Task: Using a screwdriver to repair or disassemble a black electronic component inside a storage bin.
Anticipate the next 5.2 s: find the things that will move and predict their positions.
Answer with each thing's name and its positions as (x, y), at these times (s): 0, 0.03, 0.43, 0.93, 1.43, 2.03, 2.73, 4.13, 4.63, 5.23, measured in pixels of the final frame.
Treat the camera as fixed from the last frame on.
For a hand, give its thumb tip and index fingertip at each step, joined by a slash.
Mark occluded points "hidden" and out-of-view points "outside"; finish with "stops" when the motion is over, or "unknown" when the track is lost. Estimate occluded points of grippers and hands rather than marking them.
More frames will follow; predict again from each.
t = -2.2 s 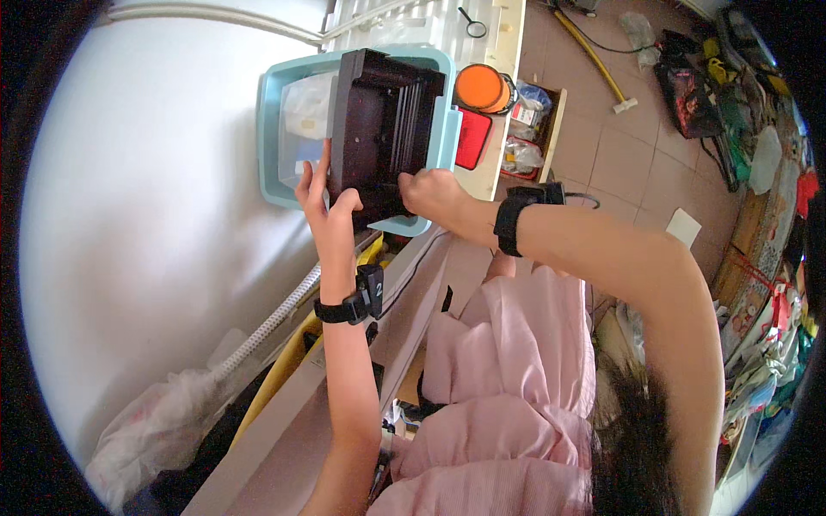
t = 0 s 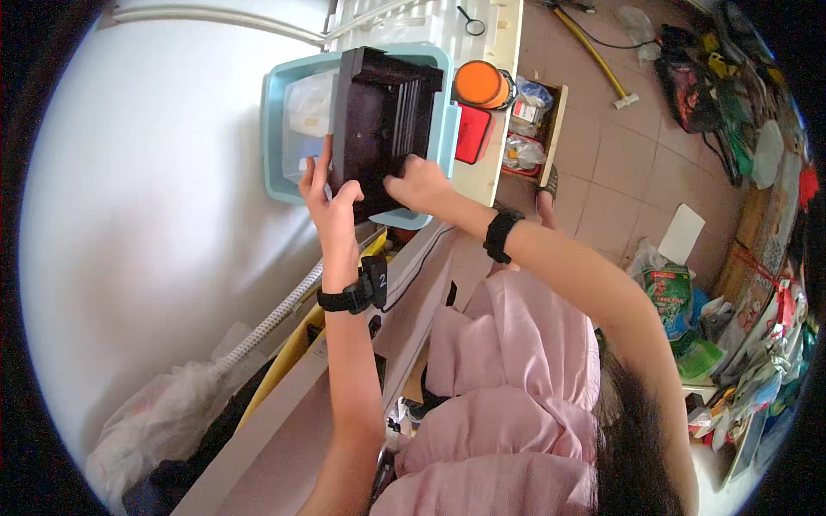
right hand: (394, 184)/(410, 175) (392, 181)/(410, 174) (403, 191)/(391, 168) (397, 185)/(405, 163) (407, 197)/(383, 173) (398, 195)/(386, 181) (400, 199)/(381, 173) (395, 184)/(410, 167) (400, 186)/(393, 166) (403, 193)/(402, 181)

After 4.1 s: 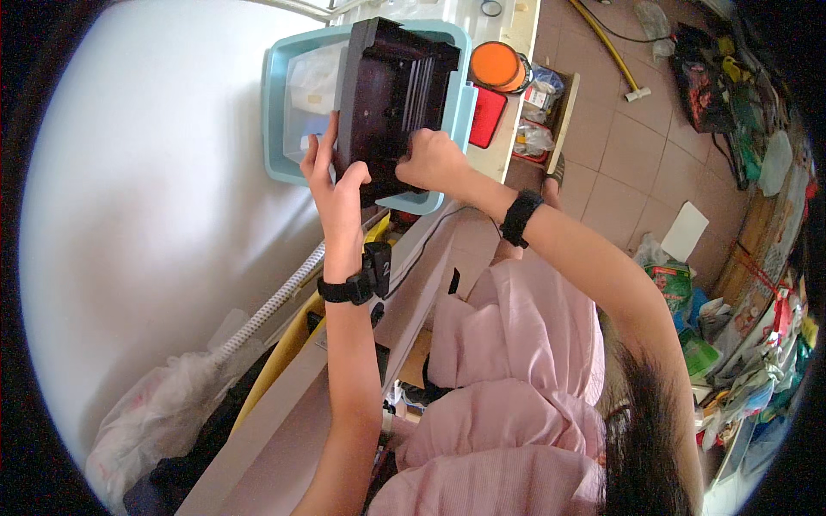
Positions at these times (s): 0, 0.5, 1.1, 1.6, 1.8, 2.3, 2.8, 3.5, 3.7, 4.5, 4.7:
right hand: (402, 166)/(418, 149) (407, 168)/(400, 147) (411, 176)/(410, 163) (400, 171)/(411, 162) (405, 171)/(412, 163) (400, 169)/(413, 157) (414, 172)/(417, 153) (415, 176)/(407, 159) (419, 175)/(414, 158) (420, 173)/(423, 156) (398, 176)/(409, 158)

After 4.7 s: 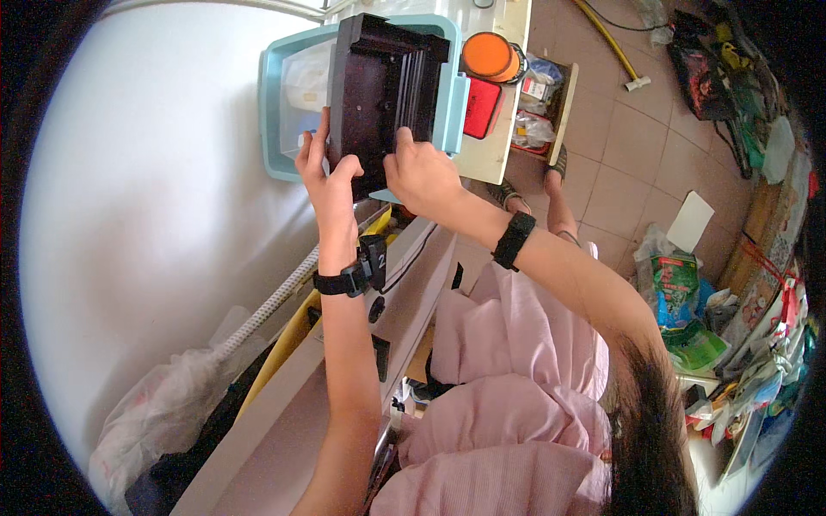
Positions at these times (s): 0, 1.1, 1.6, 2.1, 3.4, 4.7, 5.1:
right hand: (394, 169)/(405, 151) (407, 165)/(411, 159) (409, 161)/(408, 154) (416, 158)/(418, 140) (408, 159)/(411, 142) (412, 161)/(411, 143) (409, 168)/(411, 143)

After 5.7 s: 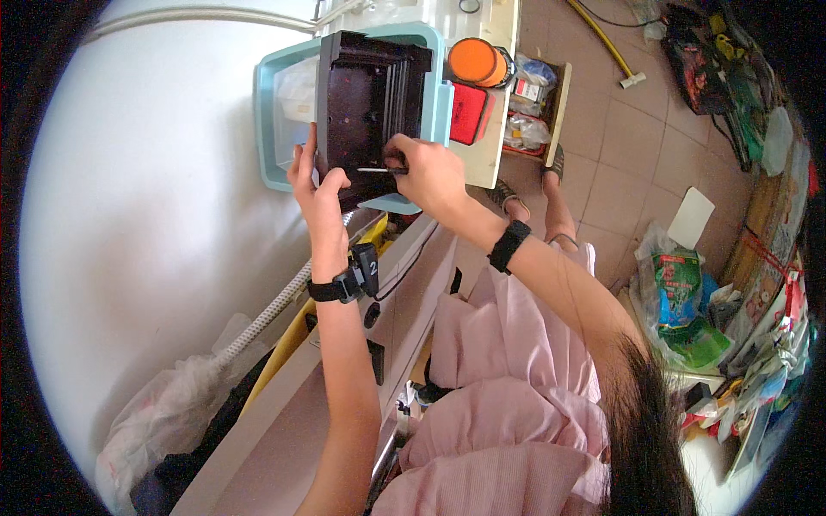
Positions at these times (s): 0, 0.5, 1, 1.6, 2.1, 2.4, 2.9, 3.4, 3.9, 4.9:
small black-handled screwdriver: (391, 170) (376, 159) (379, 162) (385, 159) (564, 49) (531, 30) (522, 37) (504, 69) (426, 113) (415, 74)
left hand: (339, 175)/(312, 127) (340, 176)/(313, 128) (344, 177)/(313, 126) (344, 177)/(312, 128) (347, 183)/(317, 134) (346, 183)/(317, 141) (344, 191)/(315, 140) (348, 189)/(319, 134) (341, 183)/(311, 132) (338, 185)/(311, 135)
right hand: (401, 165)/(396, 151) (387, 163)/(383, 154) (382, 168)/(387, 154) (384, 171)/(394, 154) (536, 51)/(540, 58) (509, 33)/(520, 41) (502, 39)/(514, 46) (500, 81)/(493, 71) (441, 128)/(432, 105) (414, 79)/(417, 71)

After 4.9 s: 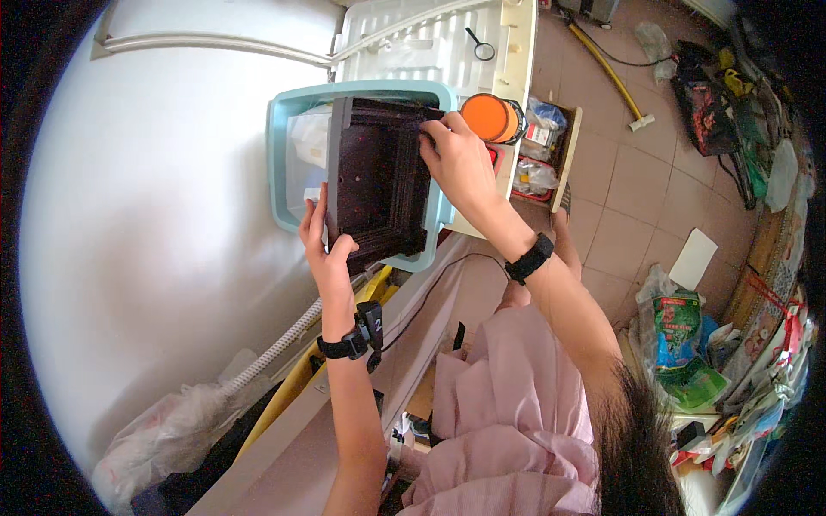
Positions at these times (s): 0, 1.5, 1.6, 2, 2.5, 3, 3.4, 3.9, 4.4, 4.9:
left hand: (348, 241)/(324, 189) (348, 242)/(322, 192) (348, 242)/(322, 191) (349, 242)/(323, 190) (350, 241)/(325, 190) (350, 243)/(326, 190) (351, 238)/(328, 183) (356, 241)/(332, 186) (358, 238)/(331, 187) (363, 232)/(335, 182)
right hand: (426, 140)/(429, 131) (423, 144)/(426, 130) (423, 145)/(426, 130) (424, 146)/(427, 131) (413, 129)/(428, 125) (416, 140)/(426, 137) (426, 140)/(429, 133) (415, 133)/(437, 136) (423, 140)/(438, 142) (422, 132)/(430, 136)

